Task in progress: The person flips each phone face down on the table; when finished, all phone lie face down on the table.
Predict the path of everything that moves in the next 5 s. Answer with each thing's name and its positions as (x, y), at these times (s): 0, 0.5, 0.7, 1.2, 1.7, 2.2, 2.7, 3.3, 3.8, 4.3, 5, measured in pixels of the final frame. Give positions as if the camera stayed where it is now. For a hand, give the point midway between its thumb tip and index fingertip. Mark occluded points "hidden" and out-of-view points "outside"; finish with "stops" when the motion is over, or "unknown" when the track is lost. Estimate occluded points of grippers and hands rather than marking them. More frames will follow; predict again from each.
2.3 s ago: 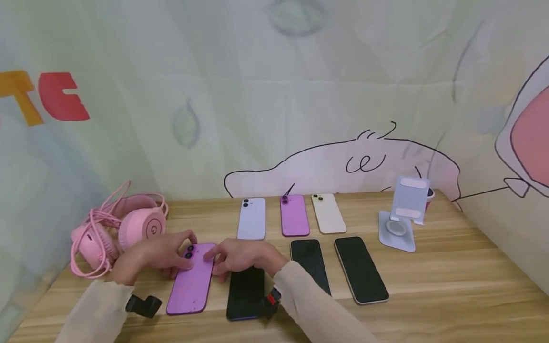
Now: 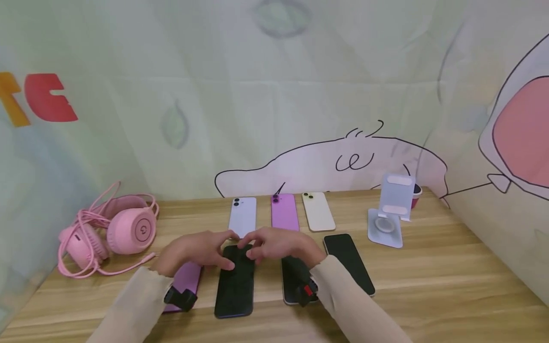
blue phone: (236, 281) (236, 281) (235, 280) (236, 281) (240, 274) (240, 269) (236, 269) (233, 268) (225, 266) (218, 268) (227, 270)
left hand: (228, 253) (230, 258) (230, 259) (230, 256) (231, 252) (234, 244) (237, 236) (230, 235) (222, 235) (213, 237) (219, 243)
right hand: (234, 251) (239, 249) (240, 250) (240, 248) (241, 245) (238, 236) (236, 234) (234, 229) (233, 237) (231, 246) (237, 249)

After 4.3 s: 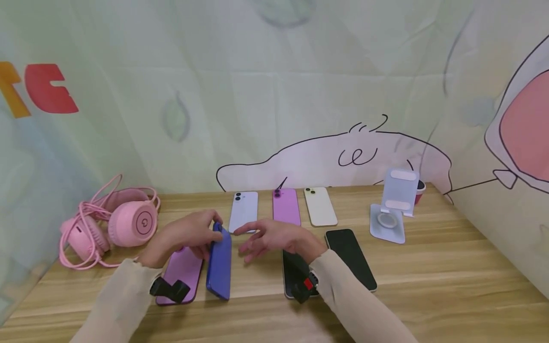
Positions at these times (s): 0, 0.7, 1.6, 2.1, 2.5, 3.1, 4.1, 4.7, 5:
blue phone: (220, 262) (228, 264) (238, 269) (237, 268) (237, 268) (240, 271) stops
left hand: (214, 231) (220, 237) (225, 242) (228, 242) (234, 247) (254, 249) (277, 245) (284, 244) (284, 243)
right hand: (232, 240) (238, 243) (241, 247) (240, 248) (242, 248) (268, 242) (297, 239) stops

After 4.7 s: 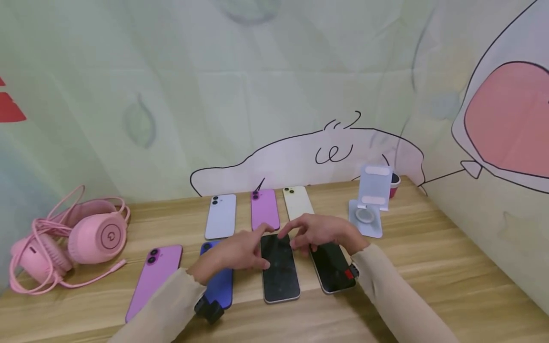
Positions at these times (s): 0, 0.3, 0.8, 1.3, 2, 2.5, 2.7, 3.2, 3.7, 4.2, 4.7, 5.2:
pale blue-white phone: (280, 268) (280, 268) (280, 266) (275, 263) (269, 262) (264, 265) (263, 265) (263, 267) (268, 267) (271, 269) stops
left hand: (263, 247) (263, 247) (264, 246) (268, 229) (262, 230) (255, 237) (254, 238) (253, 242) (254, 245) (254, 248) (265, 249) (284, 249)
right hand: (275, 241) (275, 241) (274, 233) (269, 226) (261, 227) (263, 233) (264, 235) (268, 237) (271, 235) (272, 238) (282, 236) (305, 231)

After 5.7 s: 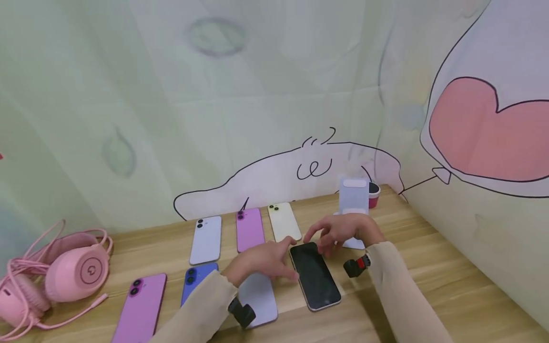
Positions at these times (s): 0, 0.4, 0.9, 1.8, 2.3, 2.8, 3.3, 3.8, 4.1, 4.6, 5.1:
white phone: (315, 275) (316, 276) (316, 276) (313, 271) (305, 269) (302, 269) (294, 271) (291, 273) (297, 275) (302, 278) (303, 279)
left hand: (287, 258) (292, 258) (292, 258) (295, 247) (294, 244) (288, 241) (283, 245) (278, 248) (279, 252) (280, 259) (279, 261)
right hand: (302, 242) (303, 246) (304, 246) (298, 232) (291, 228) (286, 234) (287, 240) (287, 249) (289, 249) stops

